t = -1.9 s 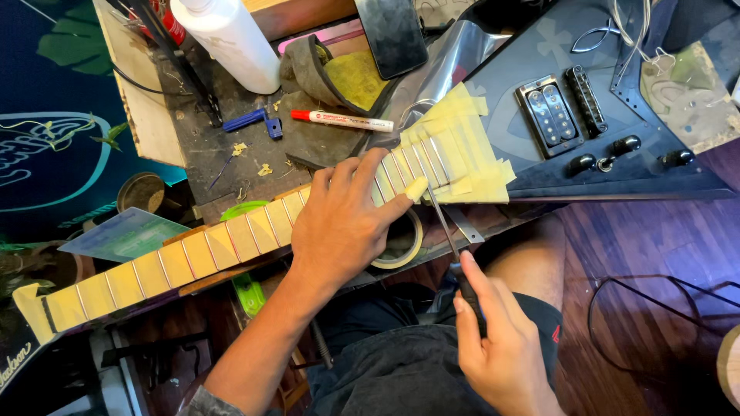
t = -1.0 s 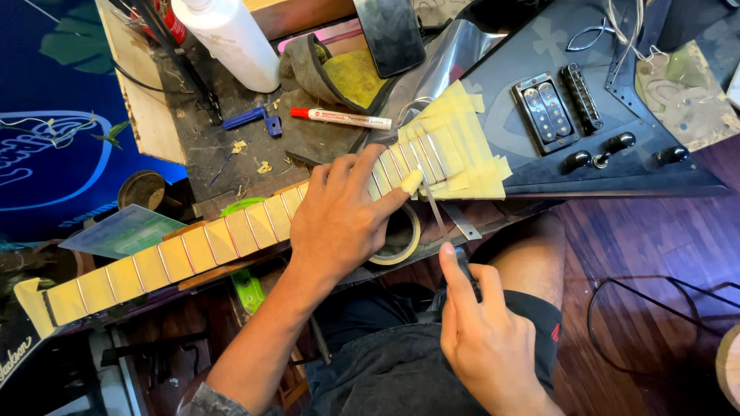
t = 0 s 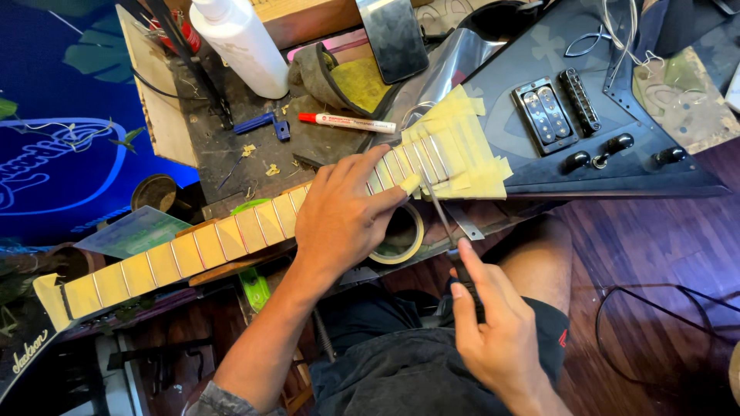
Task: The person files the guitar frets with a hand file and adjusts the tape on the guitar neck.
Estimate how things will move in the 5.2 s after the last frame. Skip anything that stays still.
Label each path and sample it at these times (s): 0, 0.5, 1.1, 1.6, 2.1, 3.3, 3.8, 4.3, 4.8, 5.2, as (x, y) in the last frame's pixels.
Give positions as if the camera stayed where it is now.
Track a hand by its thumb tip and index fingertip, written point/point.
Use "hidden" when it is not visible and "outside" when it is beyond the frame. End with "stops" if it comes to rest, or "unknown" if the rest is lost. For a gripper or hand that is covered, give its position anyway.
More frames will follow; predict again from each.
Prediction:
hand file with black and blue handle: (450, 236) (447, 233) (429, 185) (435, 203) (448, 230) (447, 235) (450, 236) (449, 236) (445, 227) (446, 228)
left hand: (392, 206)/(399, 201) (381, 209)/(409, 191) (388, 207)/(405, 190) (388, 201)/(409, 179) (385, 206)/(401, 187) (382, 208)/(399, 197) (382, 206)/(404, 189) stops
right hand: (461, 285)/(463, 243) (452, 276)/(447, 243) (434, 237)/(433, 191) (447, 262)/(434, 212) (459, 285)/(451, 243) (457, 283)/(459, 244) (458, 282)/(460, 242) (460, 284)/(463, 244) (451, 276)/(455, 233) (455, 276)/(458, 236)

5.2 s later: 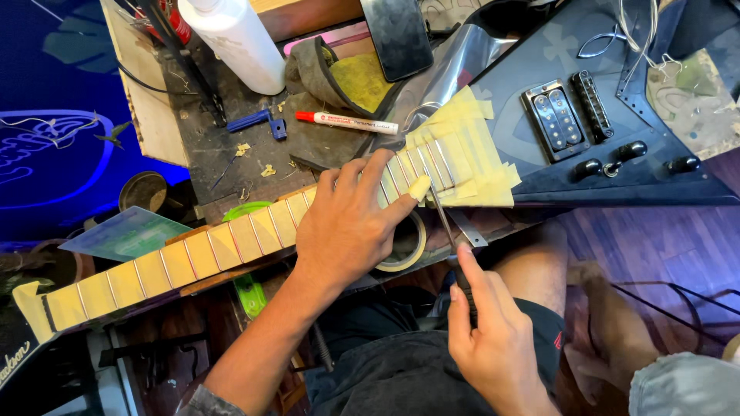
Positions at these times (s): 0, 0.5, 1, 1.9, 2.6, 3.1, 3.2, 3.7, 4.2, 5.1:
hand file with black and blue handle: (451, 239) (443, 223) (449, 235) (452, 239) (446, 224) (434, 201) (438, 214) (442, 212) (544, 233) (526, 245)
left hand: (389, 216)/(406, 196) (390, 216)/(407, 193) (388, 217)/(408, 197) (385, 217)/(403, 200) (386, 215)/(410, 194) (389, 215)/(408, 201) (388, 221)/(405, 209) (385, 212)/(414, 201) (428, 180)/(400, 138) (423, 197)/(393, 140)
right hand: (459, 289)/(464, 248) (450, 272)/(453, 226) (455, 287)/(450, 248) (461, 290)/(463, 247) (454, 271)/(456, 226) (441, 254)/(444, 208) (441, 268)/(441, 224) (447, 267)/(447, 222) (529, 280)/(558, 241) (516, 292)/(539, 251)

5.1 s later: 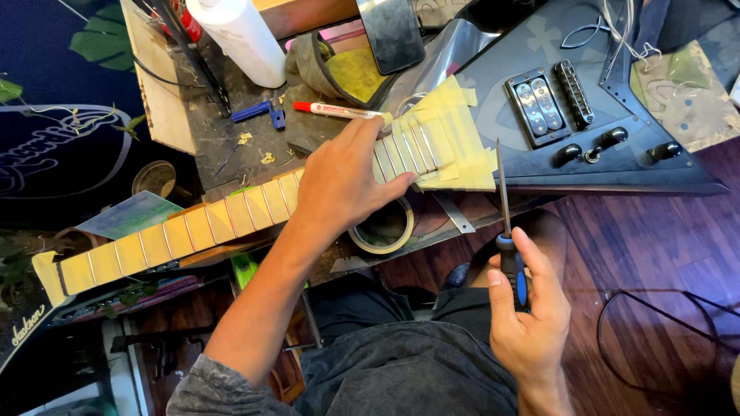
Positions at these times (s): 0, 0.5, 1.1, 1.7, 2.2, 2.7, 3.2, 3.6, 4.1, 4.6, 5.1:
hand file with black and blue handle: (508, 226) (507, 228) (450, 224) (440, 233) (438, 229) (431, 205) (421, 183) (425, 187) (432, 200) (427, 193) (449, 225)
left hand: (410, 180)/(382, 125) (409, 215)/(392, 130) (411, 194)/(384, 131) (382, 195)/(397, 188) (377, 197)/(401, 181) (380, 196)/(393, 182) (382, 195)/(393, 180) (389, 190)/(392, 183) (383, 192)/(401, 185) (379, 198)/(407, 193) (386, 189)/(400, 190)
right hand: (497, 272)/(519, 233) (499, 275)/(521, 235) (468, 274)/(469, 231) (451, 276)/(452, 237) (445, 275)/(445, 236) (437, 252)/(439, 211) (432, 225)/(430, 182) (436, 236)/(435, 192) (445, 241)/(444, 199) (437, 236)/(438, 197) (462, 270)/(463, 230)

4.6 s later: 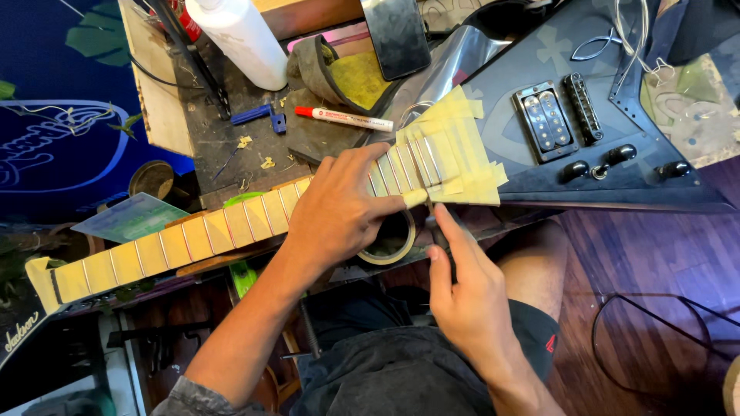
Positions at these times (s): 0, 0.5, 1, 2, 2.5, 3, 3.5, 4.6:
hand file with black and blue handle: (429, 206) (451, 239) (442, 248) (430, 212) (424, 197) (439, 219) (438, 242) (444, 253)
left hand: (380, 208)/(409, 204) (387, 201)/(401, 202) (381, 206)/(398, 203) (382, 207)/(392, 197) (387, 202)/(393, 191) (383, 207)/(396, 204) (380, 210)/(408, 198) (382, 208)/(407, 201)
right hand: (438, 250)/(440, 211) (463, 286)/(465, 244) (451, 292)/(452, 255) (441, 256)/(440, 213) (436, 236)/(434, 195) (453, 269)/(452, 219) (448, 288)/(448, 247) (457, 301)/(458, 259)

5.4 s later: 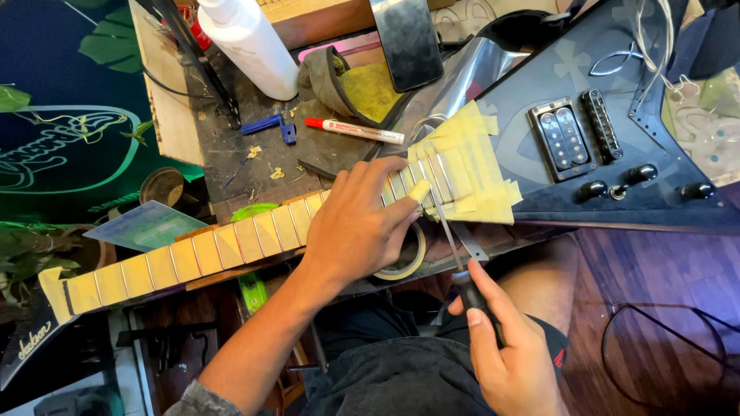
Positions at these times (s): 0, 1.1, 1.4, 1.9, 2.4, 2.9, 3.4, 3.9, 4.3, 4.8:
hand file with black and blue handle: (457, 259) (436, 208) (453, 260) (446, 237) (510, 290) (455, 275) (451, 266) (445, 231) (447, 248) (437, 221)
left hand: (413, 214)/(403, 210) (415, 214)/(406, 213) (395, 225)/(406, 229) (413, 212)/(409, 211) (425, 228)/(419, 205) (412, 218)/(404, 214) (391, 227)/(406, 221) (395, 228)/(407, 210) (395, 224)/(403, 211) (399, 221)/(401, 209)
right hand: (477, 314)/(471, 265) (449, 252)/(449, 207) (467, 310)/(468, 266) (455, 284)/(458, 237) (521, 349)/(528, 299) (461, 319)/(462, 277) (454, 317)/(453, 279) (449, 284)/(452, 237) (453, 303)/(459, 253) (442, 271)/(450, 221)

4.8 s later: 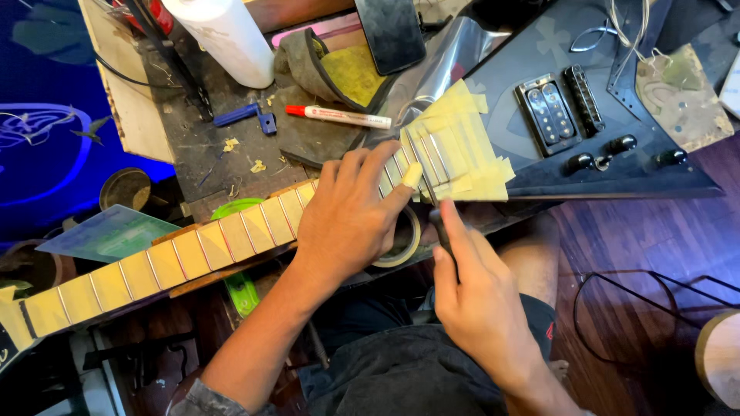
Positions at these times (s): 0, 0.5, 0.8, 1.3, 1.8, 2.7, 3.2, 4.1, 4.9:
hand file with black and blue handle: (434, 202) (427, 188) (446, 237) (440, 210) (443, 216) (449, 244) (435, 199) (434, 208) (429, 203)
right hand: (441, 253)/(447, 201) (433, 241)/(439, 187) (455, 289)/(449, 249) (447, 256)/(449, 209) (453, 265)/(458, 215) (457, 286)/(458, 241) (444, 248)/(442, 201) (443, 258)/(441, 213) (441, 251)/(438, 208)

